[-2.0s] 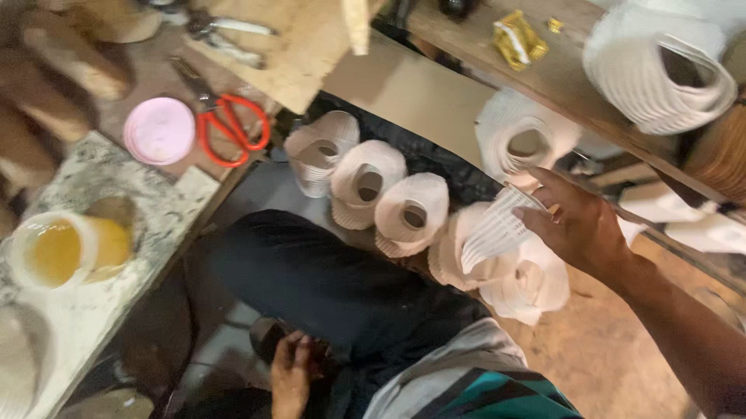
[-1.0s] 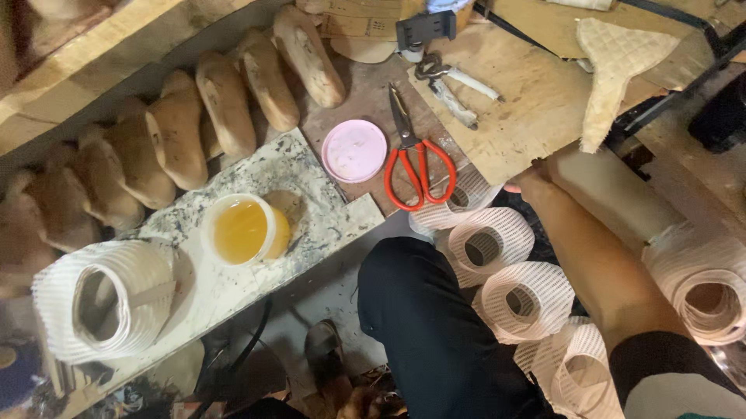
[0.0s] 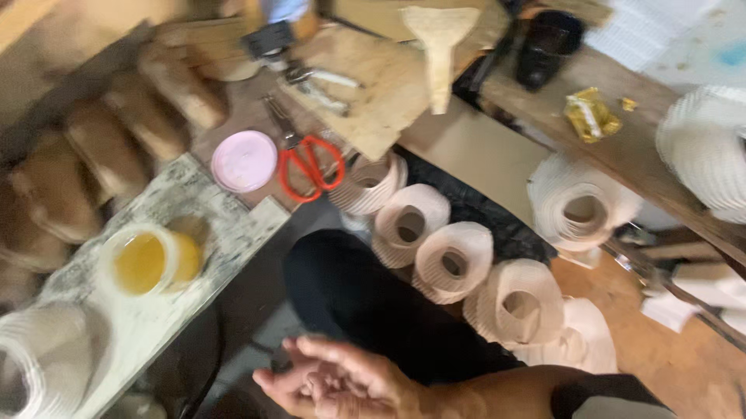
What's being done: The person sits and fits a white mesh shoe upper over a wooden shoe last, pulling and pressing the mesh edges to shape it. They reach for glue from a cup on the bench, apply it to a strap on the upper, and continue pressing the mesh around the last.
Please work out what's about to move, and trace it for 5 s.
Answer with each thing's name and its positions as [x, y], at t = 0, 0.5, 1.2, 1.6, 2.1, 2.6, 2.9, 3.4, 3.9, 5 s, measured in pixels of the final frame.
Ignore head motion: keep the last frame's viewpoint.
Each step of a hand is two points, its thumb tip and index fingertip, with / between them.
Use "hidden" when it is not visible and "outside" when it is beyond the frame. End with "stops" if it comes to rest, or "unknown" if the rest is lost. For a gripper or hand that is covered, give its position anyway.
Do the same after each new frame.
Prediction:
white mesh shoe upper with tan strap: hidden hidden hidden hidden hidden hidden hidden hidden [123, 378] outside
nested stack of white mesh shoe uppers: [37, 363] [37, 363] [37, 363] [37, 363] [37, 363] [37, 363] [45, 351] [45, 374] [75, 363] outside
left hand: [305, 367]/[281, 392] [400, 370]/[375, 348] [414, 398]/[369, 394] [422, 381]/[410, 374] [298, 388]/[267, 359] [154, 319]/[96, 320] [102, 361]/[125, 348] [55, 412]/[74, 408] outside outside
right hand: [330, 404]/[308, 347] [360, 353]/[328, 357] [344, 365]/[316, 321] [345, 345]/[309, 326] [358, 265]/[341, 274] [340, 308]/[332, 306] [339, 313]/[330, 310] [345, 321]/[338, 314] [351, 323]/[343, 315] [115, 384]/[47, 413]

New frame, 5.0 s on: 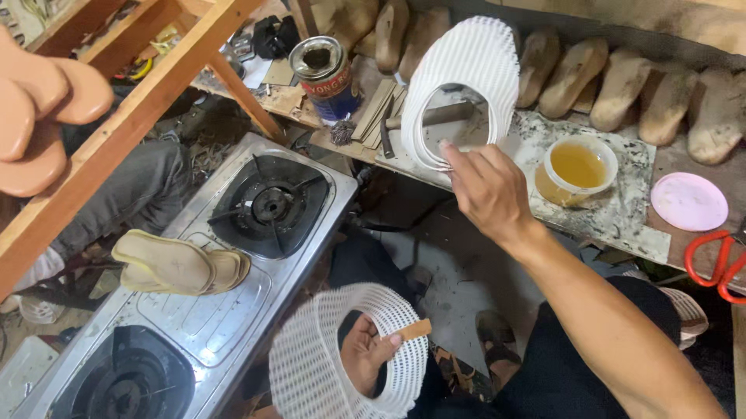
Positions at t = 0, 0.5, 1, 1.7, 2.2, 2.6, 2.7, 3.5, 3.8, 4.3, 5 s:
white mesh shoe upper with tan strap: [344, 355] [361, 357] [378, 329] [355, 331] [424, 363] [440, 375] [440, 375] [377, 344] [357, 336] [361, 353] [444, 375]
nested stack of white mesh shoe uppers: [460, 95] [463, 126] stops
left hand: [396, 336]/[391, 315] [409, 335]/[403, 311] [436, 336]/[447, 333] [399, 327]/[409, 330] [444, 310]/[457, 305] [451, 320]/[466, 324] [451, 318]/[466, 321] [419, 309]/[432, 318] [406, 326]/[417, 322] [406, 321]/[413, 328] [459, 327]/[473, 326]
right hand: [459, 176]/[449, 148] [450, 308]/[456, 265] [501, 306]/[511, 265] [563, 198]/[586, 196] [496, 360]/[479, 330] [511, 360]/[487, 341] [507, 357]/[484, 343] [516, 324]/[490, 303] [554, 220]/[563, 195] [563, 202]/[576, 199] [501, 363]/[479, 330]

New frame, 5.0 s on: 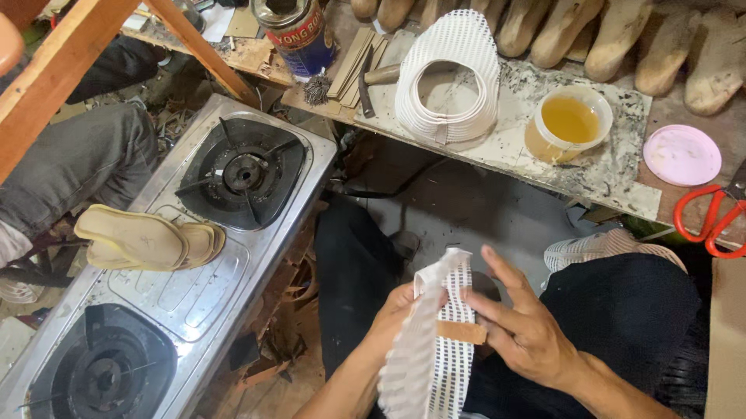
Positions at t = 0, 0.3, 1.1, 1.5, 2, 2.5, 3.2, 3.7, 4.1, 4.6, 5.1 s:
white mesh shoe upper with tan strap: [429, 340] [425, 331] [401, 297] [386, 326] [423, 334] [426, 325] [392, 299] [380, 317] [416, 321] [418, 330] [427, 323]
left hand: [444, 292]/[459, 291] [435, 284]/[450, 288] [407, 296]/[408, 282] [390, 281]/[408, 283] [431, 281]/[444, 286] [420, 279]/[435, 275] [369, 269]/[375, 254] [384, 263]/[390, 261] [417, 270]/[427, 256] [425, 277]/[435, 266] [411, 266]/[426, 252]
right hand: [486, 324]/[464, 294] [494, 320]/[467, 303] [553, 158]/[570, 124] [556, 168]/[571, 170] [478, 328]/[454, 302] [474, 324]/[449, 313] [541, 150]/[565, 118] [553, 159]/[573, 146] [459, 320]/[445, 289] [481, 316]/[456, 301] [455, 318]/[451, 272]

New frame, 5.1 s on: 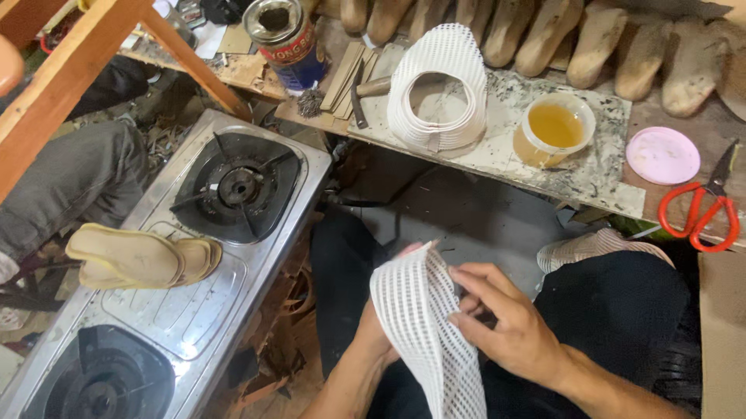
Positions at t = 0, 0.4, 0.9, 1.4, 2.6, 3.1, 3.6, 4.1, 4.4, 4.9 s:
white mesh shoe upper with tan strap: [428, 329] [364, 331] [378, 334] [404, 343] [381, 340] [390, 340] [414, 346] [405, 352] [402, 348] [416, 349]
left hand: [409, 273]/[424, 259] [389, 269]/[396, 275] [399, 275]/[418, 277] [416, 281]/[436, 280] [416, 295]/[428, 306] [422, 291]/[435, 295] [449, 313]/[466, 312] [440, 303]/[456, 312] [435, 297]/[451, 306] [449, 313]/[455, 298]
right hand: [455, 323]/[449, 278] [524, 159]/[545, 128] [509, 238]/[509, 225] [474, 310]/[450, 288] [532, 152]/[555, 115] [497, 289]/[488, 265] [479, 313]/[458, 290] [488, 326]/[467, 315] [492, 334]/[472, 322] [487, 296]/[463, 282]

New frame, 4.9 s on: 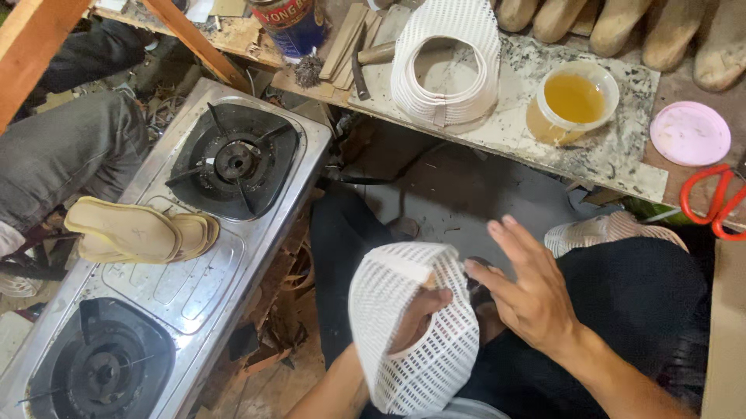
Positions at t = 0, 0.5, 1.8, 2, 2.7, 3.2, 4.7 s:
white mesh shoe upper with tan strap: [414, 329] [400, 322] [387, 320] [399, 326] [395, 333] [404, 334] [383, 316]
left hand: [449, 294]/[456, 279] [425, 268]/[435, 263] [416, 281]/[434, 293] [433, 288]/[451, 298] [431, 297]/[449, 304] [443, 307]/[459, 313] [421, 304]/[440, 294]
right hand: [489, 278]/[465, 264] [466, 315]/[458, 263] [530, 230]/[526, 222] [477, 312]/[455, 291] [487, 309]/[466, 296] [481, 287]/[458, 276] [543, 212]/[539, 204]

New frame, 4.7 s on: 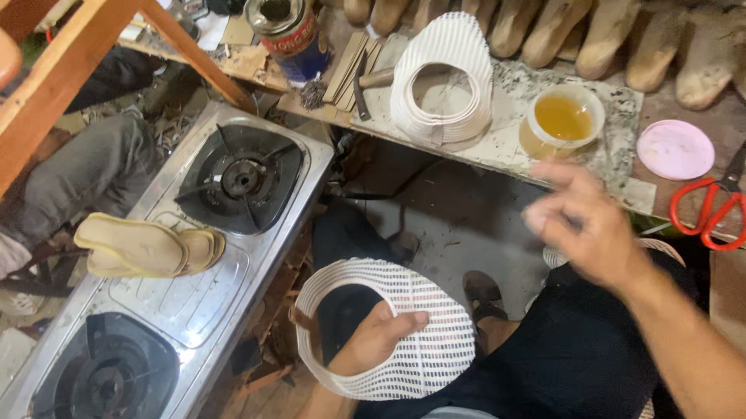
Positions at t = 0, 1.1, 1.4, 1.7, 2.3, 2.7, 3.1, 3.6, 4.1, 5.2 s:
white mesh shoe upper with tan strap: [385, 329] [395, 336] [392, 331] [386, 329] [395, 342] [380, 333] [379, 330] [396, 333] [397, 341] [397, 321]
left hand: [422, 317]/[440, 307] [434, 328]/[454, 321] [430, 317]/[451, 309] [428, 313]/[448, 301] [432, 318]/[447, 312] [400, 284]/[415, 287] [398, 287]/[411, 270] [425, 299]/[443, 279] [429, 309]/[445, 290] [394, 279]/[409, 282]
right hand: [539, 225]/[534, 218] [495, 335]/[478, 324] [498, 330]/[482, 317] [488, 330]/[479, 318] [492, 299]/[468, 281] [535, 172]/[552, 139] [550, 151]/[563, 154] [485, 300]/[470, 282] [487, 296]/[468, 276] [536, 175]/[551, 145]

